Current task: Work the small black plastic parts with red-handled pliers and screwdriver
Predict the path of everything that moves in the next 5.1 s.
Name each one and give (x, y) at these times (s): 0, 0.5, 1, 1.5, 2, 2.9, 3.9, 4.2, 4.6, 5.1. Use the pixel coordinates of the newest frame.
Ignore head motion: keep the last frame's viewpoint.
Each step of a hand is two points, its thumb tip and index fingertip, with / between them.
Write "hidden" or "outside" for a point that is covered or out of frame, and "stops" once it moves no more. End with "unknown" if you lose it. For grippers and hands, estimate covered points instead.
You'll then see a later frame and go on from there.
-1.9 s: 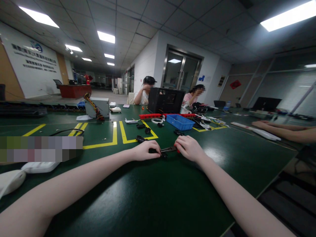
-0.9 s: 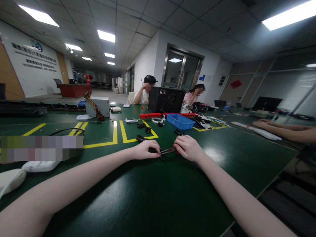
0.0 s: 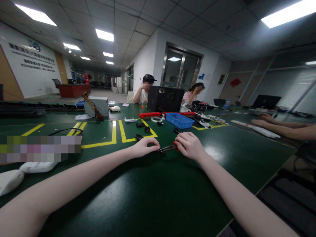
left hand: (160, 147)/(159, 149) (161, 150)/(160, 152) (161, 148)/(160, 149) (158, 153)/(160, 149) (158, 156)/(159, 154) (159, 155)/(159, 154) (159, 155)/(159, 154) (160, 155)/(159, 154) (158, 153)/(158, 153) (158, 152)/(158, 152)
right hand: (175, 142)/(175, 143) (176, 141)/(176, 144) (175, 141)/(174, 144) (175, 141)/(176, 146) (172, 143)/(173, 148) (171, 144)/(173, 149) (172, 143)/(174, 149) (172, 143)/(174, 148) stops

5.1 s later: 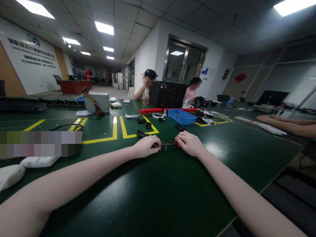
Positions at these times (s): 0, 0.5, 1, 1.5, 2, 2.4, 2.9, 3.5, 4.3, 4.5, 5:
red-handled needle-nose pliers: (176, 143) (174, 141) (187, 144) (187, 144) (187, 144) (177, 141) (175, 138) (173, 140) (175, 140) (176, 141) (176, 143)
small black coiled cable: (161, 147) (161, 147) (155, 144) (155, 144) (155, 145) (159, 144) (159, 144) (157, 142) (159, 143) stops
left hand: (159, 148)/(160, 148) (159, 148)/(160, 148) (159, 147)/(158, 147) (160, 147)/(160, 147) (157, 150)/(159, 148) (158, 148)/(161, 147) (157, 144)/(160, 144) (156, 141)/(158, 142) (157, 142)/(159, 142) (158, 143)/(159, 143) (158, 144)/(158, 144)
right hand: (176, 138)/(178, 143) (170, 140)/(169, 139) (160, 145)/(159, 147) (162, 144)/(160, 145) (160, 145)/(160, 148) (171, 144)/(173, 134) (172, 141)/(175, 138) (175, 143)/(172, 139) (178, 143)/(174, 137) (178, 144)/(176, 141) (175, 145)/(176, 143)

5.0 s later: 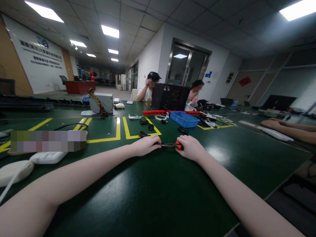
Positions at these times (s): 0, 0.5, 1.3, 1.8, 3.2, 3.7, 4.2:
right hand: (178, 148)/(179, 146) (174, 149)/(180, 148) (176, 149)/(180, 147) (176, 148)/(180, 145) (172, 146)/(179, 143) (171, 148)/(179, 146) (171, 149)/(178, 147)

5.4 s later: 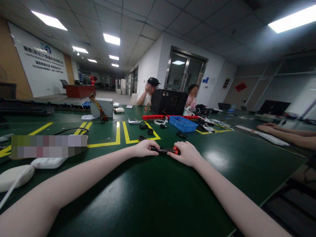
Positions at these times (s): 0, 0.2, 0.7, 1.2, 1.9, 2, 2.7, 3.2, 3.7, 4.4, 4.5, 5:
red-handled needle-nose pliers: (175, 150) (176, 150) (175, 151) (175, 150) (174, 150) (175, 150) (179, 149) (180, 150) (182, 147) (178, 142) (177, 145) (177, 146)
right hand: (168, 153)/(176, 152) (169, 153)/(177, 152) (168, 153)/(176, 153) (169, 153)/(176, 151) (168, 154)/(175, 151) (169, 154)/(176, 152) (173, 151)/(180, 150) (179, 154)/(180, 146) (181, 151)/(185, 149) (186, 147)/(180, 136) (185, 149)/(178, 138) (182, 150)/(178, 140)

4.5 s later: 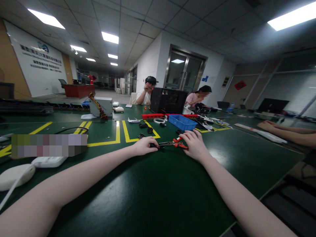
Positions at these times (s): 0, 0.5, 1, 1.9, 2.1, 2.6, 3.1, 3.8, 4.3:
right hand: (184, 147)/(178, 136) (182, 148)/(177, 138) (180, 150)/(177, 141) (180, 151)/(178, 146) (180, 151)/(179, 146) (179, 151)/(178, 145) (180, 151)/(177, 143) (180, 149)/(176, 141) (181, 148)/(178, 140)

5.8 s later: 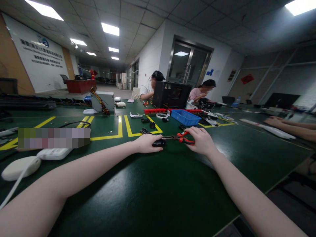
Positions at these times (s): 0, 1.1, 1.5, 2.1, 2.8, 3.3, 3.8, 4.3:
red-handled needle-nose pliers: (181, 138) (182, 140) (181, 139) (177, 138) (173, 139) (185, 138) stops
left hand: (162, 149)/(163, 141) (157, 142)/(162, 148) (158, 146)/(158, 147) (161, 142)/(160, 143) (165, 137)/(163, 138) (162, 148)/(164, 144) (162, 149)/(163, 147) (162, 149)/(164, 147)
right hand: (186, 141)/(184, 132) (181, 144)/(185, 140) (180, 144)/(181, 137) (173, 140)/(172, 134) (166, 140)/(165, 140) (168, 148)/(168, 149) (168, 147)/(168, 148) (166, 145)/(165, 146)

